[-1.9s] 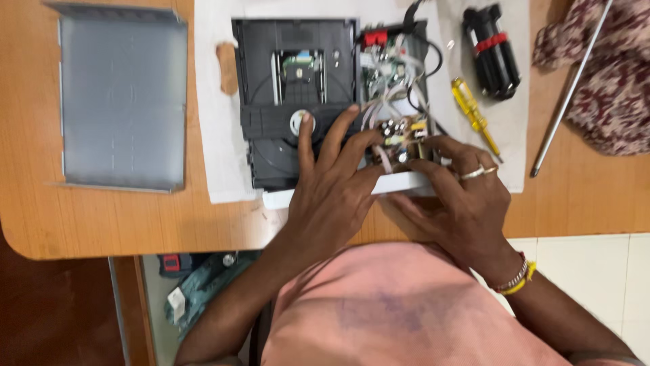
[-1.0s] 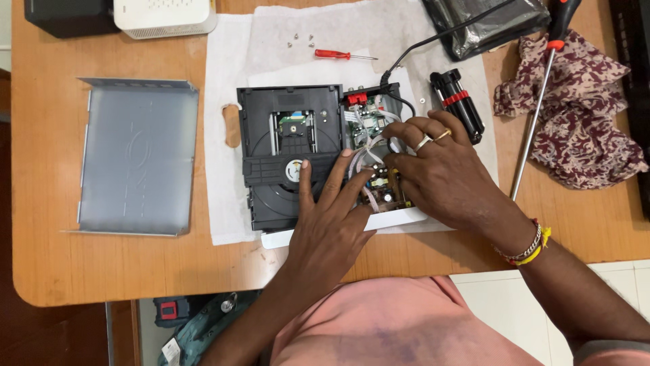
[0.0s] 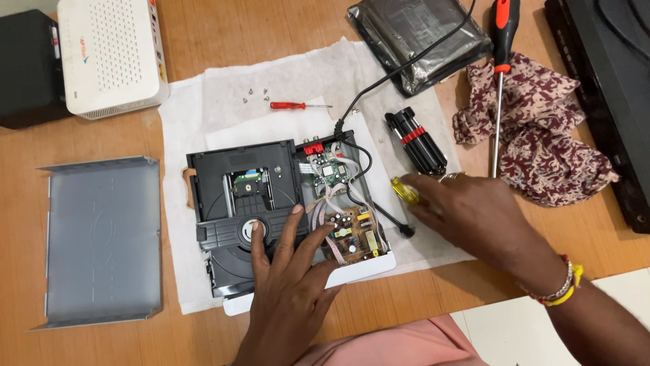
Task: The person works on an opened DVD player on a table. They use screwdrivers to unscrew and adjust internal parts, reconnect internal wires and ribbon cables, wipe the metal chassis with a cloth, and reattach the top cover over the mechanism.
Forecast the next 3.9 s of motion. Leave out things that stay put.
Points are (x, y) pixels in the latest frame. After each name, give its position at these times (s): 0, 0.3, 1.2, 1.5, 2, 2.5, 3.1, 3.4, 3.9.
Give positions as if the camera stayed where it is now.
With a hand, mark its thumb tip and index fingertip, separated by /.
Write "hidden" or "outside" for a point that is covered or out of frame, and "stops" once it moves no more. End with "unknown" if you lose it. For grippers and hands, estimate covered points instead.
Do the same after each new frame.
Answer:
small silver screw: (381, 144) (381, 144) (385, 198) (391, 204) hidden hidden hidden hidden hidden
left hand: (341, 288)/(336, 269) (341, 287)/(335, 269) (328, 242)/(333, 219) (373, 220)/(381, 190) (357, 219)/(358, 203) (344, 261)/(340, 252) (355, 277)/(346, 268) stops
right hand: (414, 207)/(411, 183) (403, 143)/(393, 136) (378, 197)/(380, 191) (388, 197)/(385, 192) (395, 198)/(386, 194) (382, 232)/(369, 210) (382, 234)/(372, 216) stops

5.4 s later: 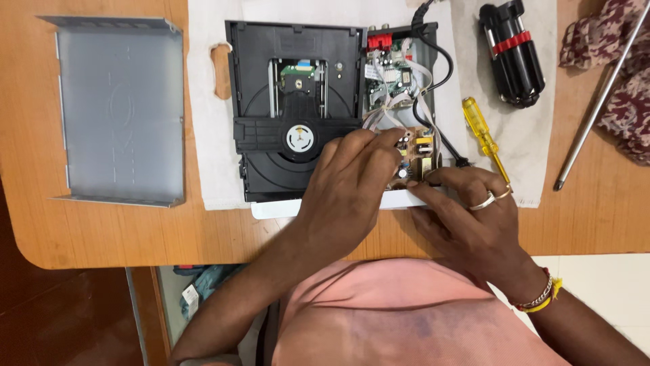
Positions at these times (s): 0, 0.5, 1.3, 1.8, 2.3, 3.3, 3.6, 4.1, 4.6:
left hand: (387, 171)/(394, 157) (391, 155)/(400, 140) (405, 147)/(404, 148) (407, 146)/(406, 144) (406, 146)/(405, 144) (409, 143)/(409, 137) (405, 141)/(408, 136) (402, 144)/(409, 134) (412, 126)/(417, 124)
right hand: (419, 205)/(415, 184) (416, 213)/(415, 189) (407, 213)/(413, 189) (399, 210)/(416, 188) (393, 209)/(416, 185) (394, 203)/(423, 179) (409, 203)/(420, 183) (417, 209)/(430, 181) (510, 112)/(519, 89)

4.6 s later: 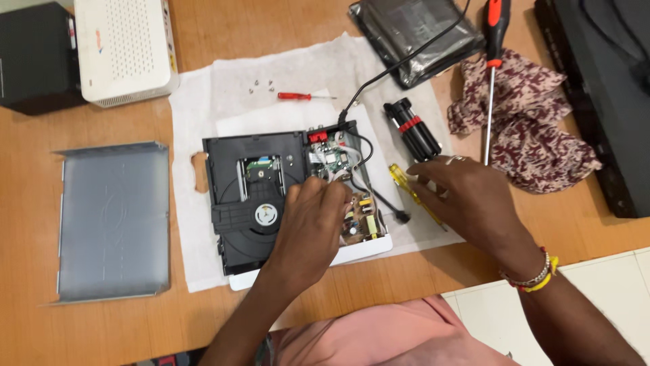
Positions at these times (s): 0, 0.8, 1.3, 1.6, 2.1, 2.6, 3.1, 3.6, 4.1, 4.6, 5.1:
yellow tester screwdriver: (408, 187) (408, 187) (411, 179) (424, 158) (398, 166) (399, 169) (396, 171) (392, 174) (382, 177) (372, 175) (371, 176)
left hand: (345, 204)/(349, 202) (351, 208)/(353, 201) (351, 208)/(352, 198) (351, 208)/(354, 199) (355, 210)/(353, 200) (356, 210)/(354, 197) (356, 211)/(352, 198) (357, 210)/(354, 190) (334, 204)/(347, 190) (338, 208)/(349, 186) (337, 202)/(348, 182)
right hand: (411, 187)/(412, 172) (444, 174)/(447, 164) (418, 192)/(414, 157) (429, 167)/(435, 128) (408, 165)/(437, 112) (408, 174)/(434, 123) (403, 174)/(422, 124) (399, 180)/(415, 132) (391, 184)/(401, 139) (385, 182)/(390, 138) (383, 184)/(389, 140)

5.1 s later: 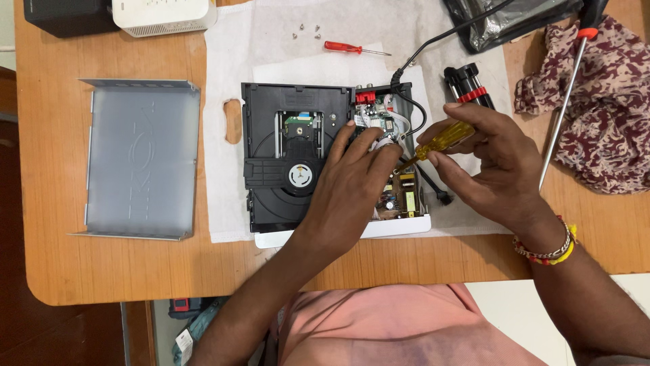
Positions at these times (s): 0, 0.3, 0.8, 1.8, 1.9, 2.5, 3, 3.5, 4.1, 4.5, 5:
yellow tester screwdriver: (436, 145) (435, 144) (432, 144) (426, 151) (426, 152) (411, 155) (410, 160) stops
left hand: (377, 172)/(394, 151) (377, 171)/(392, 156) (379, 169)/(392, 155) (381, 169)/(391, 157) (381, 168)/(392, 156) (411, 176)/(407, 137) (418, 176)/(407, 139) (423, 173)/(415, 132) (416, 169)/(413, 128) (414, 171)/(413, 126) (410, 168)/(410, 124)
right hand: (434, 157)/(454, 106) (434, 155)/(453, 104) (433, 155)/(447, 104) (427, 164)/(435, 118) (424, 168)/(430, 123) (406, 171)/(405, 135) (409, 175)/(403, 143) (406, 177)/(406, 148) (410, 184)/(402, 148) (401, 180)/(399, 146) (404, 185)/(397, 147)

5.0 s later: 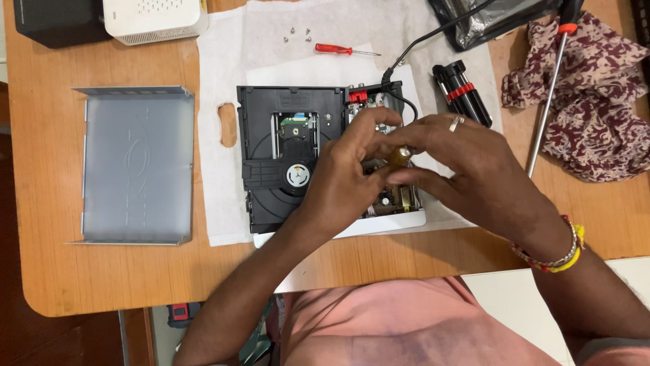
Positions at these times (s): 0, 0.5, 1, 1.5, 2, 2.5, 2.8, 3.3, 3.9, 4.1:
yellow tester screwdriver: (399, 158) (407, 161) (476, 151) (469, 155) stops
long screwdriver with black and red handle: (559, 58) (559, 58) (559, 58) (579, 54) (582, 55) (607, 39) (504, 24) (485, 25) (484, 42) (480, 37)
left hand: (402, 166)/(400, 123) (403, 167)/(403, 119) (415, 168)/(406, 113) (398, 150)/(398, 131) (401, 146)/(401, 131) (413, 156)/(423, 143) (412, 158)/(419, 134) (407, 154)/(411, 147) (402, 155)/(408, 143) (400, 155)/(411, 141)
right hand: (396, 183)/(389, 145) (404, 178)/(390, 149) (444, 128)/(451, 101) (568, 93)/(586, 92) (571, 91)/(568, 95) (558, 67)/(579, 51) (436, 99)/(449, 80) (419, 131)/(424, 128) (418, 140)/(420, 137) (418, 140)/(417, 135)

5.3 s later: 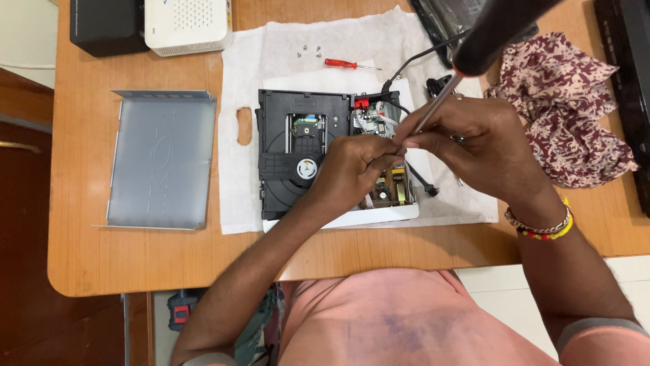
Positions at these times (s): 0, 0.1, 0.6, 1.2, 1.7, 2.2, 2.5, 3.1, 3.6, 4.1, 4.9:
long screwdriver with black and red handle: (454, 81) (456, 87) (458, 80) (448, 96) (448, 90) (449, 100) (443, 95) (455, 101) (455, 95) (449, 103) (484, 50)
left hand: (400, 158)/(403, 148) (402, 163)/(404, 153) (405, 158)/(405, 149) (408, 165)/(394, 154) (405, 159)/(402, 152) (405, 166)/(381, 163) (406, 159)/(388, 156) (406, 168)/(384, 168) (407, 162)/(400, 158) (409, 164)/(390, 160) (408, 177)/(400, 140)
right hand: (408, 145)/(406, 131) (409, 142)/(408, 133) (405, 141)/(411, 132) (403, 150)/(401, 140) (398, 147)/(405, 137) (404, 152)/(399, 141) (398, 149)/(399, 140) (404, 153)/(405, 144) (398, 155)/(405, 142) (401, 152)/(403, 145) (441, 123)/(444, 105)

